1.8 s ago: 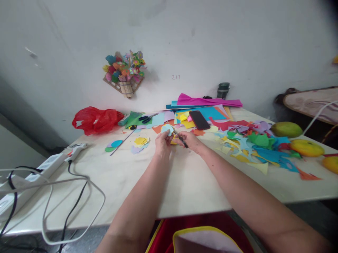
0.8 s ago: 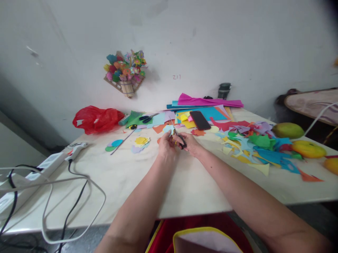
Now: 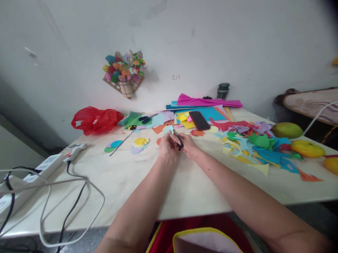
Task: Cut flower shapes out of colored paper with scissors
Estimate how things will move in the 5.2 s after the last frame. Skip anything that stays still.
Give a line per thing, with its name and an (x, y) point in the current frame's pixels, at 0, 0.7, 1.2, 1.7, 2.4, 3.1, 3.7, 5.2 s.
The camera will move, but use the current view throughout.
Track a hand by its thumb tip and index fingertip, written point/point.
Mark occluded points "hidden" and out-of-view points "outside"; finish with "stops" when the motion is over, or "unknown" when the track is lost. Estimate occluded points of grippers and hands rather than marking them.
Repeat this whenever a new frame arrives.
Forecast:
black-handled scissors: (176, 136) (183, 132) (186, 127) (187, 128) (187, 128) (183, 137) stops
light blue paper flower: (168, 130) (168, 131) (175, 136) (178, 135) (171, 132) stops
left hand: (171, 131)/(173, 133) (170, 132)/(168, 131) (177, 138)/(176, 134) (178, 138)/(176, 135) (173, 133)/(170, 132) (171, 133)/(169, 132) stops
right hand: (168, 135)/(174, 140) (173, 133)/(178, 133) (179, 133)/(182, 128) (179, 133)/(182, 128) (180, 129)/(184, 131) (179, 142)/(183, 144) stops

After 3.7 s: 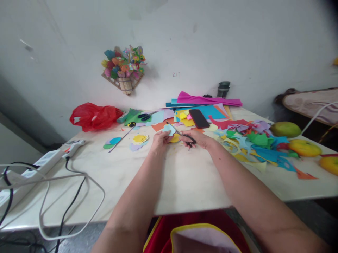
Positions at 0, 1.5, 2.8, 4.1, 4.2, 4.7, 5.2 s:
right hand: (176, 140)/(182, 141) (177, 141)/(182, 141) (175, 137)/(178, 139) (169, 134)/(173, 138) (169, 134)/(173, 138) (171, 133)/(174, 138) (177, 134)/(180, 139)

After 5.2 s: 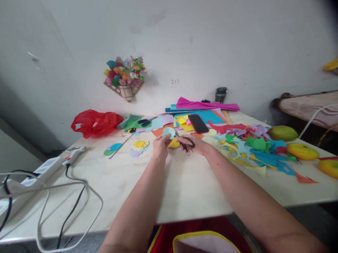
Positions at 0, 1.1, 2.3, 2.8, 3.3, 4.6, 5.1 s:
black-handled scissors: (181, 138) (184, 132) (189, 146) (187, 147) stops
light blue paper flower: (169, 133) (179, 143) (166, 136) (170, 139) stops
left hand: (171, 134)/(167, 136) (181, 145)/(176, 144) (166, 138)/(163, 137) (169, 140)/(167, 139) stops
right hand: (177, 140)/(180, 144) (180, 140)/(181, 133) (189, 153)/(191, 152) (187, 156)/(189, 153) (186, 156)/(187, 153) (184, 155)/(186, 151) (183, 154)/(185, 150)

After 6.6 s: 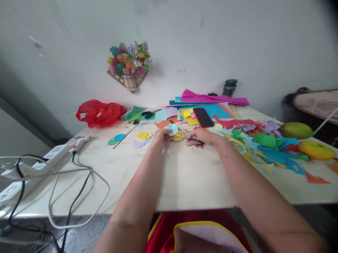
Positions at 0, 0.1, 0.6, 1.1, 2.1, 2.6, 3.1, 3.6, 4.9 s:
black-handled scissors: (187, 138) (188, 139) (188, 141) (191, 124) (186, 128) (187, 128) (186, 130) (182, 133) (182, 133)
right hand: (184, 147)/(189, 143) (185, 147)/(189, 143) (186, 149)/(190, 146) (186, 132)/(189, 128) (179, 131)/(183, 127) (181, 133)/(184, 128) (179, 134)/(182, 133) (176, 135)/(181, 137) (176, 138)/(180, 138)

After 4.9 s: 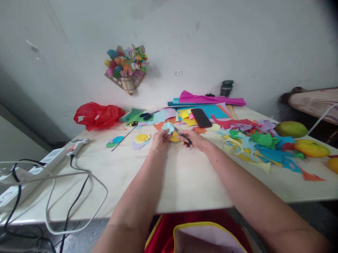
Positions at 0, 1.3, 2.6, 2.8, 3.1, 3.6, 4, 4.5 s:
black-handled scissors: (180, 134) (190, 138) (192, 142) stops
light blue paper flower: (168, 128) (167, 130) (173, 137) stops
left hand: (169, 130)/(166, 128) (166, 132)/(164, 129) (171, 139)/(169, 137) stops
right hand: (175, 139)/(178, 139) (187, 144)/(189, 143) (191, 152)/(191, 147) stops

